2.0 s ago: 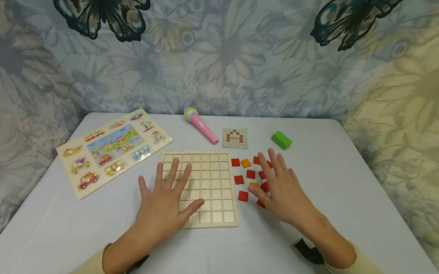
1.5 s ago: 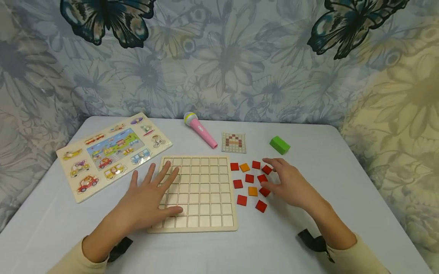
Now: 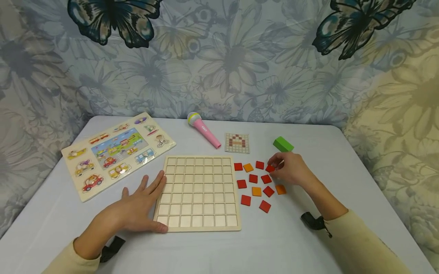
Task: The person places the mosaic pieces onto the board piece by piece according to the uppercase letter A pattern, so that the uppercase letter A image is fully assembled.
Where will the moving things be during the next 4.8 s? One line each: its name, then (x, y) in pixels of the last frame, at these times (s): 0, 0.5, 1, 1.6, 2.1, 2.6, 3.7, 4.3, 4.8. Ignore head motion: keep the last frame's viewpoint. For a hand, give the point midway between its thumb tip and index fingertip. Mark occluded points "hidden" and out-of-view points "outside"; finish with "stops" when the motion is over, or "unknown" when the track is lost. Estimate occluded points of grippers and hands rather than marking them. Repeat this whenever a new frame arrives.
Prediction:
red square mosaic tile: (270, 168) (270, 166) (262, 160) (244, 157) (225, 157) (210, 156) (199, 161) stops
right hand: (275, 170) (276, 166) (268, 161) (250, 158) (230, 158) (216, 158) (205, 163) stops

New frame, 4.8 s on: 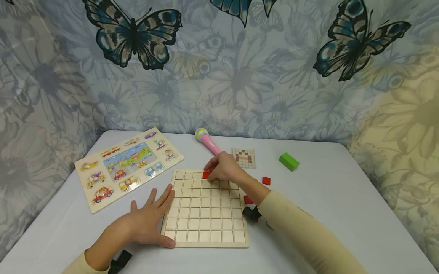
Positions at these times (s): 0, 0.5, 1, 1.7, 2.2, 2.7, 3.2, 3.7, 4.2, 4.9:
right hand: (212, 177) (221, 173) (241, 172) (266, 173) (272, 179) (272, 182) (272, 182) (273, 180) (273, 179) (268, 177)

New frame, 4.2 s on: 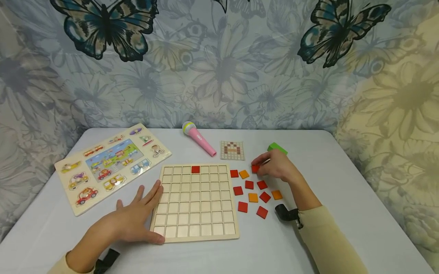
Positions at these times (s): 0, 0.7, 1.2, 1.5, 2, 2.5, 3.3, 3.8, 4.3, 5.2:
red square mosaic tile: (255, 169) (250, 167) (236, 165) (222, 167) (209, 171) (204, 176) stops
right hand: (262, 169) (257, 168) (243, 167) (228, 168) (215, 174) (211, 177) (212, 179) (211, 179) (212, 175) (235, 168)

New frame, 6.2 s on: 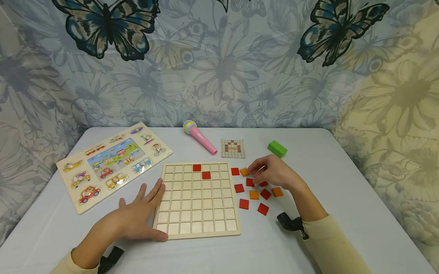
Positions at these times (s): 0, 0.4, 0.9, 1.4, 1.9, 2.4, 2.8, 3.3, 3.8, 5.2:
red square mosaic tile: (250, 182) (250, 182) (250, 183) (250, 182) (249, 182) (247, 180) (244, 179) (231, 176) (213, 172) (187, 175)
right hand: (257, 177) (257, 182) (256, 184) (256, 184) (256, 183) (254, 181) (250, 181) (238, 178) (220, 173) (195, 176)

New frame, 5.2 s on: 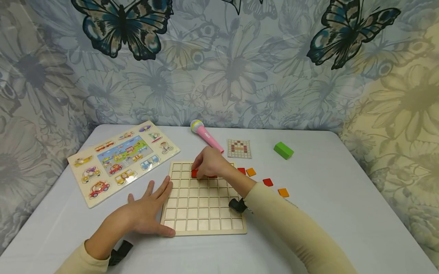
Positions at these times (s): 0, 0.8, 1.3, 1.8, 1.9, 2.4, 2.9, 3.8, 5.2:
right hand: (202, 175) (201, 176) (201, 176) (206, 172) (209, 170) (233, 169) (248, 177) (252, 189) (254, 186)

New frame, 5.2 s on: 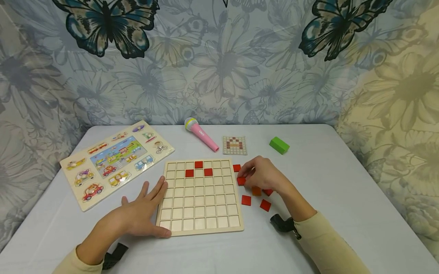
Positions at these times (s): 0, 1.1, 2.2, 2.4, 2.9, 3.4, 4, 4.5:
red square mosaic tile: (241, 181) (239, 179) (219, 179) stops
right hand: (249, 182) (248, 181) (227, 179) (226, 180) stops

